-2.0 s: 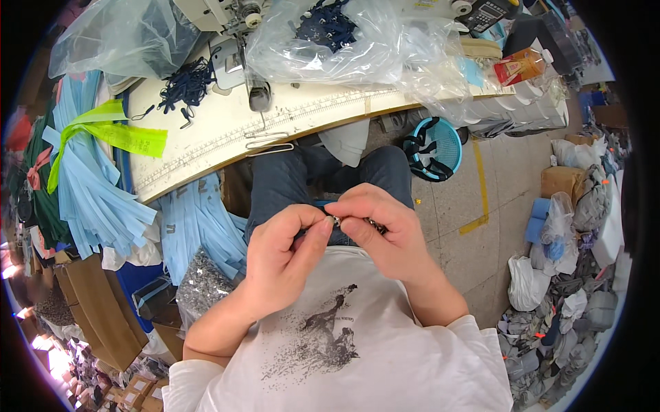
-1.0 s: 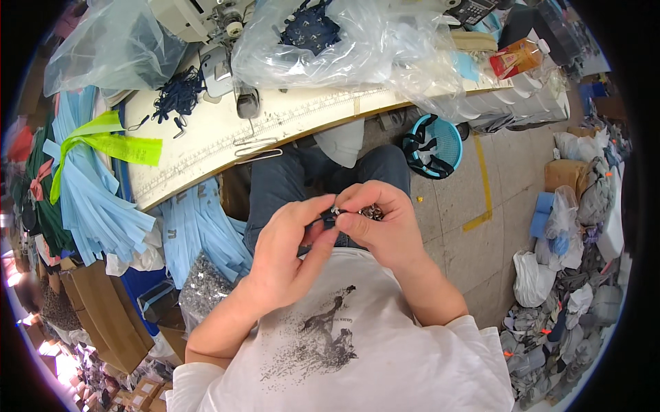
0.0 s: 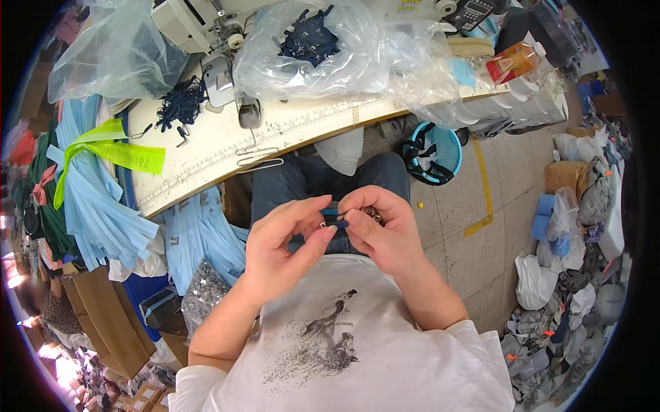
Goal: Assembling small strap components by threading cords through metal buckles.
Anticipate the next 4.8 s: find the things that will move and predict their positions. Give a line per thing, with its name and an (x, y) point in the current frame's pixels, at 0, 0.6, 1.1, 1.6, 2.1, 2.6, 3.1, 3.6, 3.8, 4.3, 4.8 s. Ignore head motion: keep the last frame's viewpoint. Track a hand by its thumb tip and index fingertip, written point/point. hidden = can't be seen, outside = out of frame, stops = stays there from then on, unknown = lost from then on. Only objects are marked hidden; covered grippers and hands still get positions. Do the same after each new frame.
handful of metal zipper sliders: (372, 215) (374, 220) (367, 215) (374, 223) (373, 221) (377, 213) (384, 206) (391, 199) (393, 207) (392, 201) (379, 200)
navy zipper pull cord: (333, 218) (335, 224) (336, 222) (339, 220) (331, 220) (334, 218) (347, 201) (348, 196) (348, 205) (350, 206) (325, 227)
metal zipper slider: (323, 224) hidden hidden hidden (322, 223) (321, 220) (340, 221) (332, 205) (337, 199) (330, 220) (322, 230)
left hand: (328, 235)/(326, 217) (326, 236)/(325, 221) (329, 235)/(329, 223) (325, 232)/(330, 219) (323, 228)/(323, 211) (318, 231)/(320, 210) (319, 232)/(317, 203) (330, 216)/(322, 186) (336, 223)/(328, 188) (332, 223)/(336, 206) (320, 240)/(323, 221)
right hand: (352, 213)/(347, 210) (342, 225)/(344, 217) (342, 222)/(342, 212) (342, 229)/(346, 222) (340, 226)/(340, 217) (351, 211)/(348, 210) (365, 187)/(356, 189) (367, 191)/(361, 193) (369, 197)/(362, 200) (369, 192)/(363, 198) (356, 194)/(350, 196)

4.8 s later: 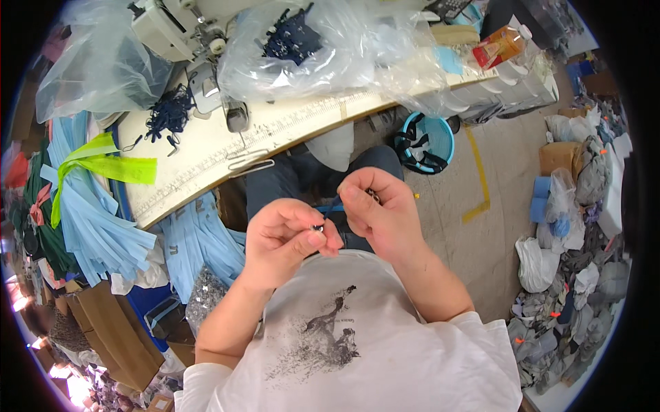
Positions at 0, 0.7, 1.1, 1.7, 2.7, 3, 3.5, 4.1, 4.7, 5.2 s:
handful of metal zipper sliders: (372, 195) (309, 114) (337, 125) (387, 217) (371, 225) (369, 221) (367, 219) (363, 220) (360, 223) (361, 226)
navy zipper pull cord: (172, 145) (172, 145) (172, 145) (172, 145) (273, 224) (279, 239) (292, 235) (311, 235) (291, 238) (321, 231)
metal zipper slider: hidden hidden hidden hidden (344, 227) (348, 227) (344, 224) (339, 226) (333, 228) (330, 228)
left hand: (317, 239)/(318, 220) (338, 238)/(334, 218) (373, 242)/(381, 233) (275, 239)/(269, 241) (270, 226)/(266, 211) (302, 238)/(299, 225) (306, 239)/(308, 225) (307, 245)/(311, 224) (310, 238)/(307, 230) (315, 241)/(314, 232)
right hand: (349, 191)/(343, 193) (278, 100)/(272, 103) (306, 108)/(292, 110) (381, 191)/(373, 195) (359, 220)/(343, 220) (359, 226)/(347, 220) (354, 224)/(342, 217) (349, 224)/(340, 217) (341, 230)/(335, 222) (335, 239)/(334, 223)

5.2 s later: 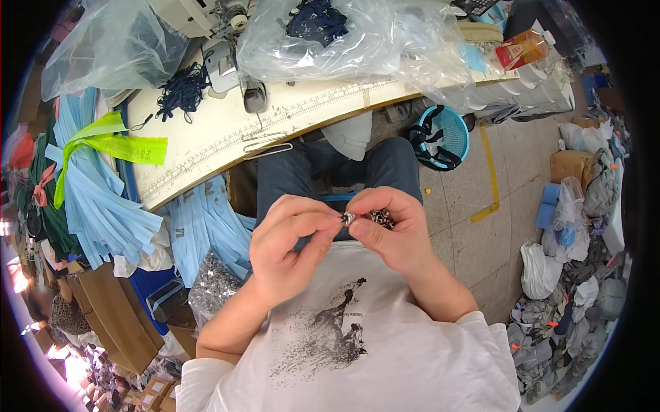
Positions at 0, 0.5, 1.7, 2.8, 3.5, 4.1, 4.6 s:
handful of metal zipper sliders: (381, 217) (380, 220) (383, 200) (364, 215) (424, 212) (402, 197) (396, 47)
navy zipper pull cord: (339, 219) (332, 224) (340, 243) (315, 207) (383, 221) (361, 202) hidden
metal zipper slider: (348, 217) (341, 222) hidden hidden (373, 236) (337, 220) hidden
left hand: (331, 230)/(331, 220) (332, 233)/(328, 219) (333, 250)/(337, 228) (308, 218)/(308, 200) (368, 246)/(375, 231) (343, 226)/(347, 210) (194, 151)/(194, 139)
right hand: (353, 229)/(352, 212) (351, 229)/(344, 216) (365, 205)/(363, 198) (337, 225)/(336, 211) (409, 207)/(400, 207) (377, 191)/(369, 188) (377, 17)/(357, 14)

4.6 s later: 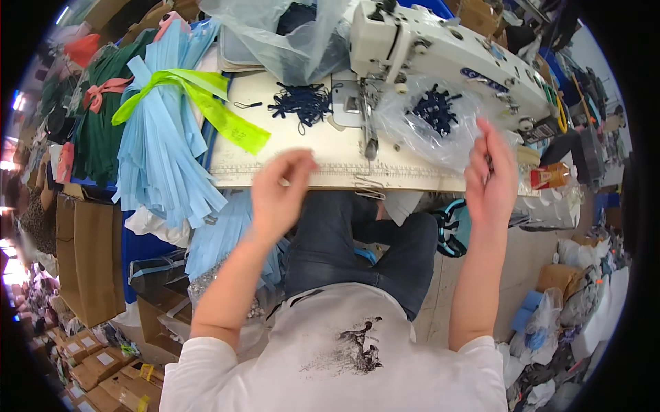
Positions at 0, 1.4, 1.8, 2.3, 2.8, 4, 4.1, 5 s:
handful of metal zipper sliders: (489, 165) (443, 264) (453, 271) (453, 278) (451, 274) stops
navy zipper pull cord: (249, 105) (411, 256) (409, 278) (408, 276) (406, 267) (405, 269) (404, 269) (416, 265)
left hand: (307, 161)/(308, 150) (417, 264)/(419, 247) (418, 273)/(430, 263) (409, 271)/(425, 262) (411, 260)/(420, 257) stops
right hand: (488, 142)/(475, 131) (435, 264)/(429, 254) (437, 273)/(437, 259) (424, 277)/(436, 259) (423, 268)/(436, 253) stops

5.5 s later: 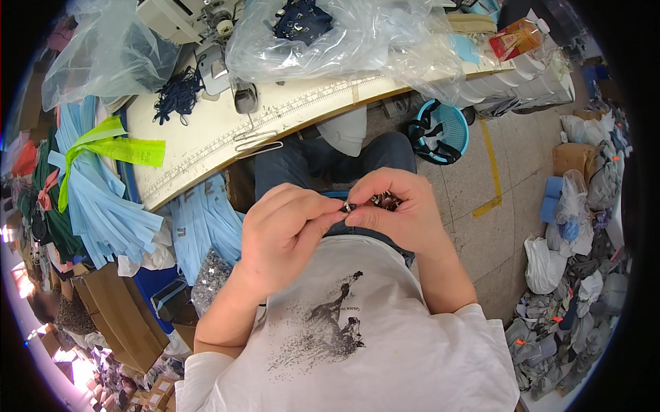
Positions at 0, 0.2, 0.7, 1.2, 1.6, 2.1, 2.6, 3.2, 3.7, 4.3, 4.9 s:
handful of metal zipper sliders: (386, 200) (383, 202) (377, 196) (381, 186) (385, 197) (380, 193) (381, 194) (373, 176) (366, 160) (361, 162) (362, 199)
navy zipper pull cord: (343, 209) (344, 211) (326, 211) (347, 216) (344, 204) (342, 197) (338, 195) (344, 190) (309, 212) hidden hidden
metal zipper slider: (348, 207) (348, 209) (336, 205) hidden hidden hidden (329, 200) (327, 210) hidden hidden hidden
left hand: (331, 217)/(334, 204) (337, 218)/(339, 201) (330, 212)/(330, 199) (332, 227)/(337, 209) (338, 217)/(335, 203) (334, 213)/(330, 200) (338, 211)/(330, 187) (331, 221)/(329, 205) (310, 224)/(302, 206) (191, 125)/(182, 127) (147, 128)/(146, 136)
right hand: (352, 216)/(352, 201) (354, 211)/(351, 201) (349, 199)/(343, 197) (361, 183)/(354, 177) (358, 199)/(353, 194) (353, 201)/(352, 192) (351, 199)/(351, 197) (367, 172)/(359, 175) (336, 157)/(331, 160) (349, 130)/(333, 129) (361, 164)/(346, 192)

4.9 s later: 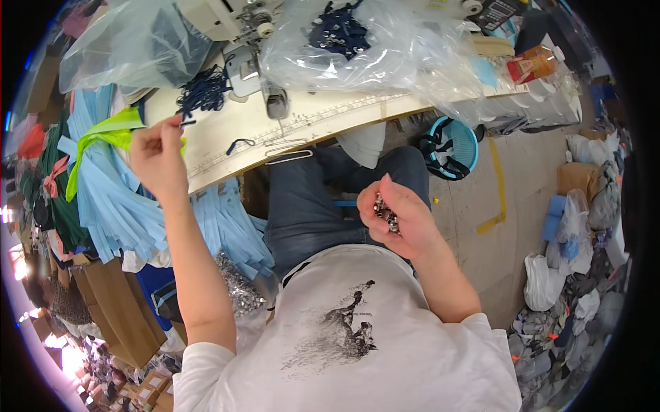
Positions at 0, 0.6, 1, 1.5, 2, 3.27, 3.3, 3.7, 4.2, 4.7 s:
handful of metal zipper sliders: (386, 212) (388, 207) (395, 209) (399, 213) (401, 219) (397, 213) (397, 213) (397, 201) (404, 209) (401, 220)
navy zipper pull cord: (186, 123) (317, 213) (340, 220) (335, 226) (324, 230) (331, 239) (331, 239) (358, 213) (366, 219) (360, 224)
metal zipper slider: hidden (369, 211) (376, 214) (370, 221) (363, 221) (364, 221) (364, 221) (350, 216) hidden hidden
left hand: (169, 125)/(167, 133) (304, 215)/(311, 196) (334, 226)/(339, 211) (346, 235)/(347, 221) (342, 232)/(342, 219) (358, 227)/(357, 213) (358, 228)/(358, 213) (348, 226)/(351, 205) (360, 242)/(361, 223) (359, 235)/(352, 226)
right hand: (387, 179)/(371, 204) (381, 206)/(369, 201) (384, 208)/(375, 203) (380, 219)/(367, 212) (371, 223)/(360, 212) (374, 218)/(370, 214) (374, 217)/(370, 215) (383, 197)/(376, 193) (381, 212)/(376, 202) (375, 221)/(370, 216)

